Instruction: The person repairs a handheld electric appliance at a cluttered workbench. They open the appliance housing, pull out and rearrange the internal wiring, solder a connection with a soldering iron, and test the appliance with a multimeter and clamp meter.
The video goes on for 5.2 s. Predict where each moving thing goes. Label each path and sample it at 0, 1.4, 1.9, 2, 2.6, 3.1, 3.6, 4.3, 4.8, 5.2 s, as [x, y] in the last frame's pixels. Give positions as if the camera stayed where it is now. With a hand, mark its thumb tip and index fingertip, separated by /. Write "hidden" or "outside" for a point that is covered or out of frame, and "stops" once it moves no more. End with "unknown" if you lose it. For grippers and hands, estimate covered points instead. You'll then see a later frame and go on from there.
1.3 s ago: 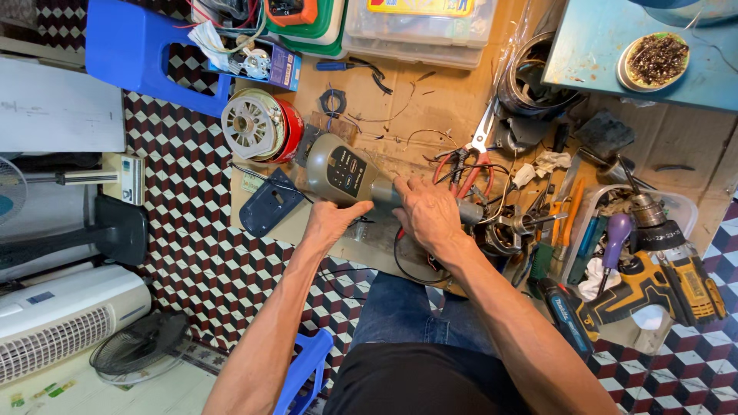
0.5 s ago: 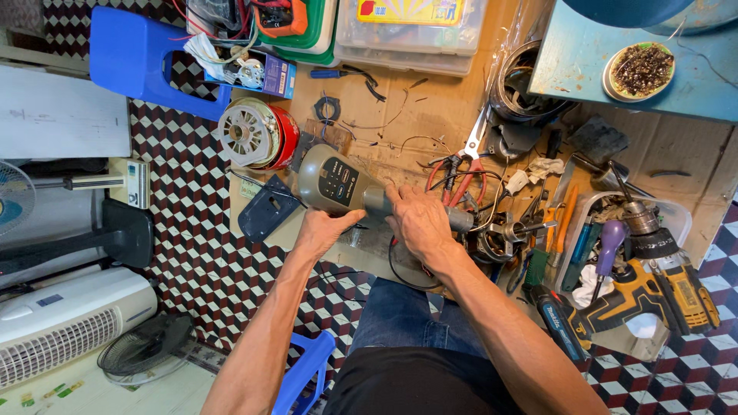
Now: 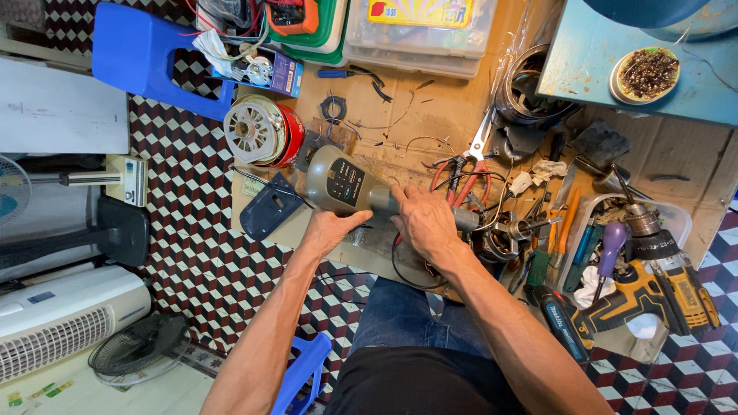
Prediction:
grey control panel cover: [337, 180] [389, 232] [393, 208] [395, 196] [391, 169] [395, 161] [367, 177] [354, 183] [355, 180] [360, 174]
grey tubular appliance housing: [402, 205] [443, 236] [444, 219] [444, 212] [442, 198] [442, 186] [426, 207] [419, 213] [420, 210] [422, 206]
left hand: [369, 216]/[365, 207] [395, 248]/[401, 242] [402, 227]/[398, 222] [403, 217]/[402, 208] [406, 202]/[403, 189] [409, 201]/[407, 186] [391, 214]/[389, 197] [337, 215]/[368, 219] [380, 218]/[377, 209] [381, 205]/[380, 205]
right hand: [396, 222]/[392, 188] [436, 252]/[439, 213] [434, 236]/[442, 197] [434, 228]/[445, 189] [434, 213]/[440, 177] [433, 192]/[447, 164] [413, 159]/[403, 161] [400, 164]/[392, 164] stops

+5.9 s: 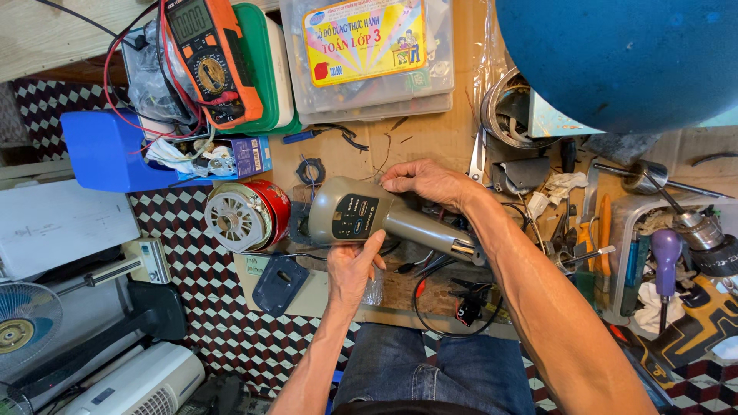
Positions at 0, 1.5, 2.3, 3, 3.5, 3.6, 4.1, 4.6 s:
grey control panel cover: [346, 212] [356, 197] [348, 209] [369, 194] [397, 188] [387, 176] [412, 186] [440, 183]
grey tubular appliance housing: [422, 229] [426, 222] [418, 220] [440, 208] [464, 184] [458, 170] [391, 62] [433, 73]
small wired circuit board: hidden hidden hidden hidden [335, 165] [303, 161] [265, 143] [313, 148]
left hand: [382, 237]/[382, 241] [384, 221]/[384, 216] [385, 226]/[381, 221] [404, 216]/[406, 218] [412, 207]/[402, 173] [397, 201]/[387, 161] [382, 165]/[386, 128] [414, 168]/[418, 129]
right hand: [388, 188]/[382, 188] [431, 243]/[428, 201] [426, 241]/[424, 202] [462, 230]/[460, 192] [467, 210]/[472, 161] [452, 192]/[462, 146] [426, 147]/[429, 114] [465, 162]/[464, 140]

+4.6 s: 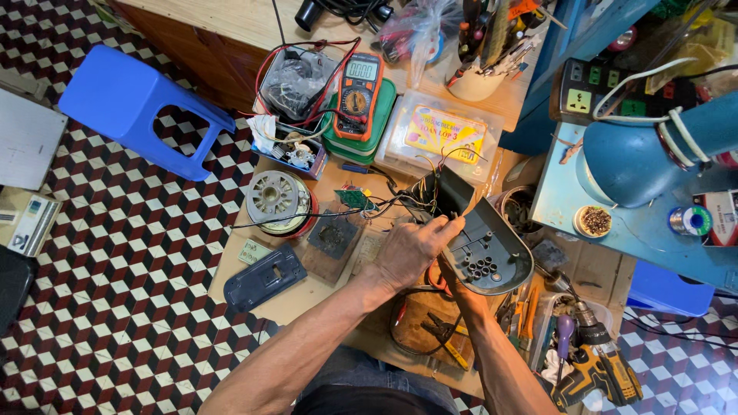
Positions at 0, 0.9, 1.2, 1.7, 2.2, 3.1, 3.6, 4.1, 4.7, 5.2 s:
grey control panel cover: [487, 248] [525, 271] [543, 262] [593, 276] [443, 134] [430, 124] stops
grey tubular appliance housing: [449, 194] [484, 213] [498, 206] [516, 218] [525, 245] [542, 240] [540, 227] [539, 213] [517, 203] [518, 221]
small wired circuit board: [353, 199] [393, 227] [413, 208] [426, 218] [436, 253] [492, 257] [496, 246] [499, 235] [451, 202] [434, 237]
black power cord: [300, 216] [300, 216] [300, 216] [300, 216] [300, 216] [300, 216] [303, 223] [141, 229] outside [346, 210]
left hand: [442, 241]/[460, 218] [478, 261]/[494, 243] [491, 250]/[504, 237] [535, 277]/[541, 262] [407, 147]/[411, 115] [233, 216]/[246, 218] [248, 223]/[245, 214] [132, 245]/[125, 249] outside [314, 222]/[318, 233]
right hand: [449, 258]/[451, 244] [479, 247]/[476, 236] [487, 231]/[481, 222] [554, 264]/[562, 258] [507, 256]/[502, 244] [511, 254]/[517, 243] unknown

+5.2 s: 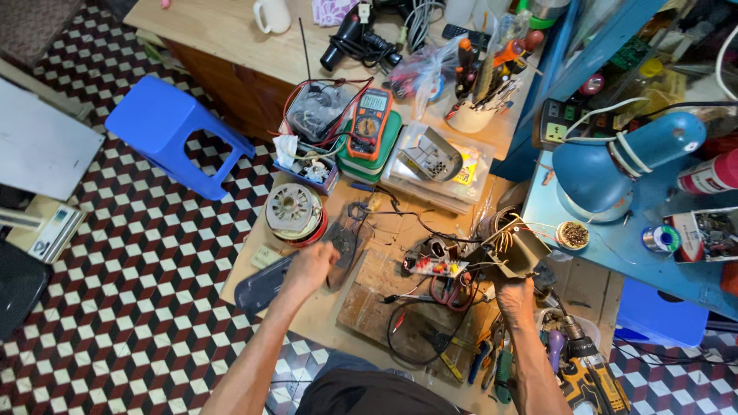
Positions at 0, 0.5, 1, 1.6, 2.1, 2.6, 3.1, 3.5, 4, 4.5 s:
grey tubular appliance housing: [513, 254] [514, 261] [506, 254] [495, 250] [500, 244] [498, 247] stops
small wired circuit board: [436, 267] [457, 307] [457, 309] [456, 302] [458, 299] [461, 299] [429, 290] [404, 283] [418, 286] hidden
black power cord: [357, 231] [377, 266] [377, 266] [377, 266] [377, 266] [377, 266] [377, 266] [364, 330] [372, 326] [365, 317]
left hand: [326, 245]/[328, 256] [450, 257]/[446, 247] [502, 255]/[484, 229] [479, 244]/[475, 237] [492, 239]/[487, 209] [471, 224]/[462, 219] [489, 293]/[469, 287] [460, 273]/[445, 277] [471, 264]/[465, 281] [450, 260]/[443, 254]
right hand: [490, 266]/[495, 253] [493, 278]/[495, 266] [489, 272]/[487, 263] [506, 278]/[513, 268] [507, 270]/[512, 250] stops

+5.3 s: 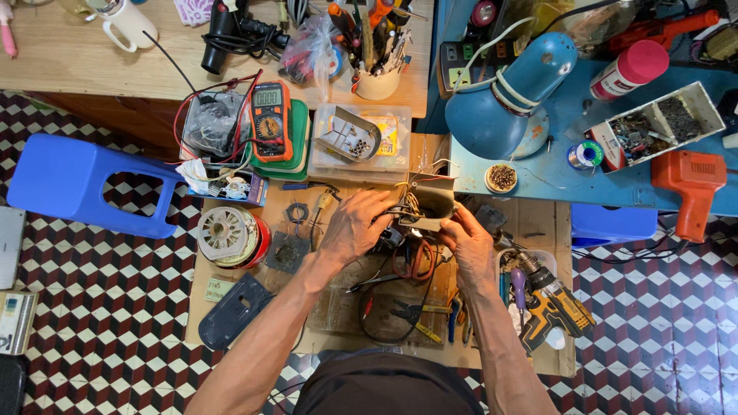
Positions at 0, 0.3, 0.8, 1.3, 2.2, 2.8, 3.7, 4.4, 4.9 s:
grey control panel cover: [349, 135] [349, 135] [357, 144] [368, 152] [477, 209] [492, 213] [492, 221] [497, 221] [503, 220]
grey tubular appliance housing: [431, 204] [431, 204] [446, 217] [442, 206] [432, 199] [427, 200] [430, 217] [434, 218] [445, 219]
small wired circuit board: hidden [368, 204] [351, 193] [355, 195] [366, 198] stops
black power cord: [307, 317] [286, 289] stops
left hand: [391, 216]/[391, 199] [352, 195]/[348, 185] [358, 154]/[358, 167] [362, 179]/[363, 193] [427, 216]/[424, 229] [428, 233]/[428, 227] [438, 257]/[446, 185] [445, 265]/[450, 184] [457, 261]/[461, 185]
right hand: [446, 221]/[448, 198] [447, 222]/[449, 202] [463, 234]/[467, 214] [456, 225]/[458, 205] [506, 233]/[501, 222] [518, 214]/[511, 201] [519, 215]/[513, 199] [525, 217]/[519, 202] [535, 218]/[532, 203]

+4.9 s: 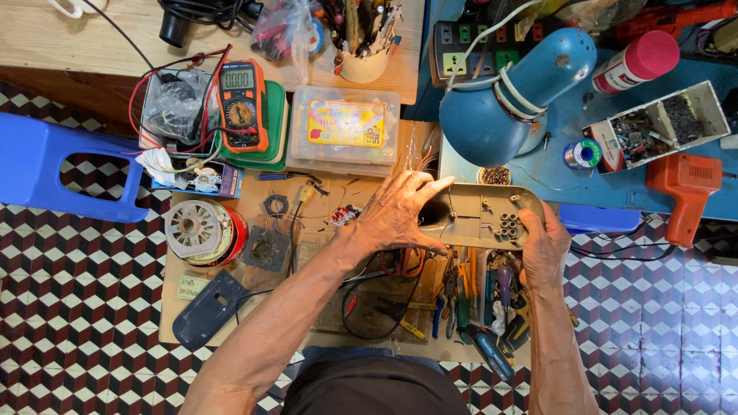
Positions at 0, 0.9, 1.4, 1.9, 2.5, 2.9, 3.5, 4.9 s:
grey control panel cover: [494, 216] [495, 210] [498, 210] [491, 170] [490, 171] [488, 173] [486, 179] [493, 184]
grey tubular appliance housing: [432, 211] [436, 209] [441, 209] [435, 186] [433, 184] [430, 187] [431, 193] [435, 199]
left hand: [445, 257]/[451, 177] [447, 245]/[455, 173] [450, 243]/[455, 174] [454, 214]/[434, 142] [447, 219]/[431, 144] [442, 221]/[435, 148] [449, 223]/[438, 152] [450, 226]/[436, 155]
right hand: [525, 210]/[523, 194] [523, 204]/[519, 191] [472, 219]/[473, 210] [459, 184]/[458, 180] [460, 185]/[455, 185] [457, 189]/[451, 189] [456, 194]/[451, 193] [459, 200]/[454, 197]

